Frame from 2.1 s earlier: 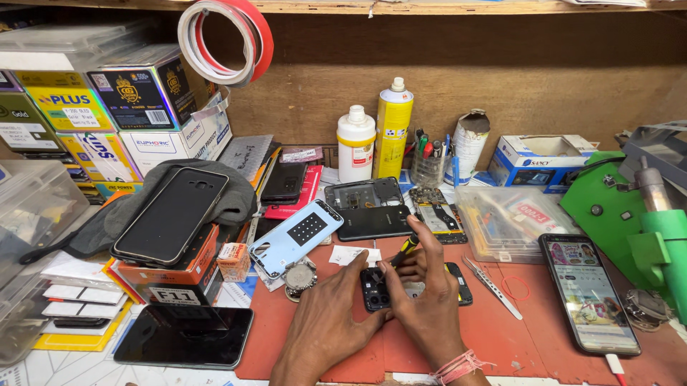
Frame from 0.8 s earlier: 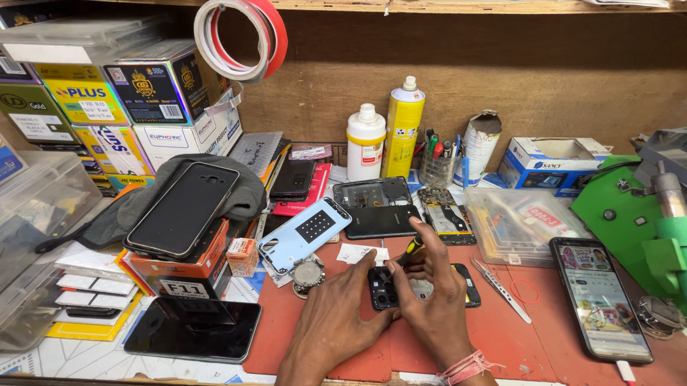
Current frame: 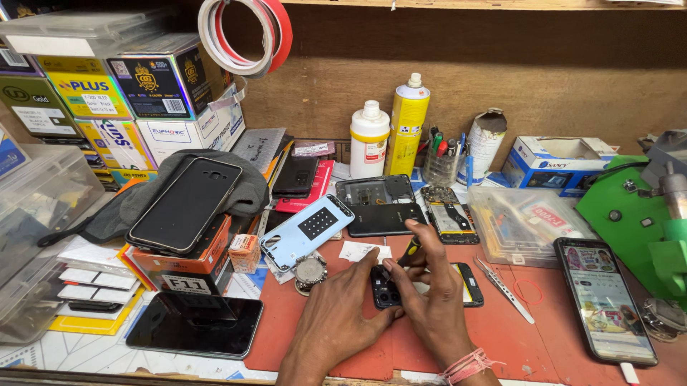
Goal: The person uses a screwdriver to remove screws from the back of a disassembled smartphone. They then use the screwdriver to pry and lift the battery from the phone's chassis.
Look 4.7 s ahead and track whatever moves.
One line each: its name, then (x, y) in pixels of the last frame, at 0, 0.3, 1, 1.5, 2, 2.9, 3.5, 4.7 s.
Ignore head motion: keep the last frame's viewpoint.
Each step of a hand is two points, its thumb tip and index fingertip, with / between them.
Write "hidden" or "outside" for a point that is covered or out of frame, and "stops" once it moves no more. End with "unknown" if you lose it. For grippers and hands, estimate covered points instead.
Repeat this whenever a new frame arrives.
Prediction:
left hand: (399, 314)/(369, 249) (397, 314)/(369, 249) (397, 316)/(368, 249) (396, 316)/(368, 249) (395, 316)/(367, 250) (394, 315)/(368, 249) (396, 317)/(367, 249) (284, 264)/(288, 250)
right hand: (389, 267)/(415, 220) (398, 270)/(416, 220) (395, 265)/(417, 221) (395, 265)/(414, 221) (390, 265)/(417, 222) (392, 263)/(419, 223) (392, 266)/(414, 222) (411, 251)/(441, 212)

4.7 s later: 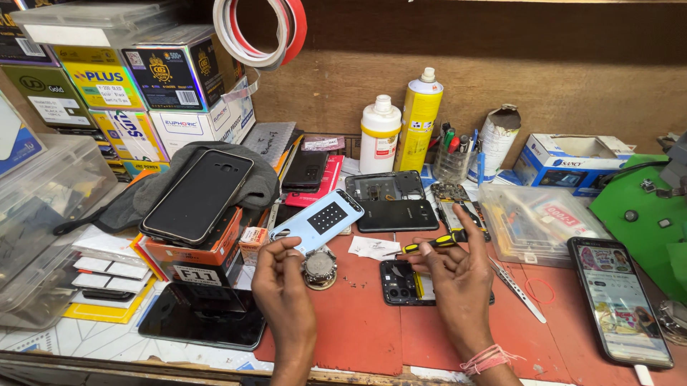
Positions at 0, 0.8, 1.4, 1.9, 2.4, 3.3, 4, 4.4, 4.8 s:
yellow and black screwdriver: (427, 244) (435, 243) (438, 243) (438, 244) (434, 246) (416, 256) (471, 243) (468, 245) (458, 248)
left hand: (294, 256)/(299, 242) (338, 282)/(325, 263) (332, 280)/(329, 268) (367, 300)/(365, 290) (346, 292)/(356, 270) (345, 299)/(356, 278) (367, 312)/(388, 287) (359, 309)/(382, 285) (368, 276)/(377, 243)
right hand: (423, 246)/(454, 208) (426, 245)/(454, 211) (429, 243)/(459, 212) (428, 246)/(457, 211) (425, 249)/(455, 210) (406, 263)/(425, 217) (463, 241)/(496, 211) (460, 245)/(496, 211) (451, 253)/(480, 211)

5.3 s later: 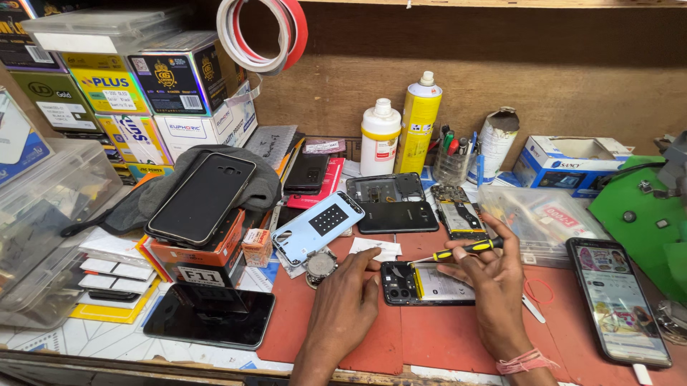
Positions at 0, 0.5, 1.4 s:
yellow and black screwdriver: (459, 251) (445, 246) (449, 251)
left hand: (374, 280)/(374, 252) (374, 280)/(375, 256) (411, 319)/(375, 260)
right hand: (457, 251)/(483, 216) (438, 244)/(461, 214) (448, 252)/(470, 217)

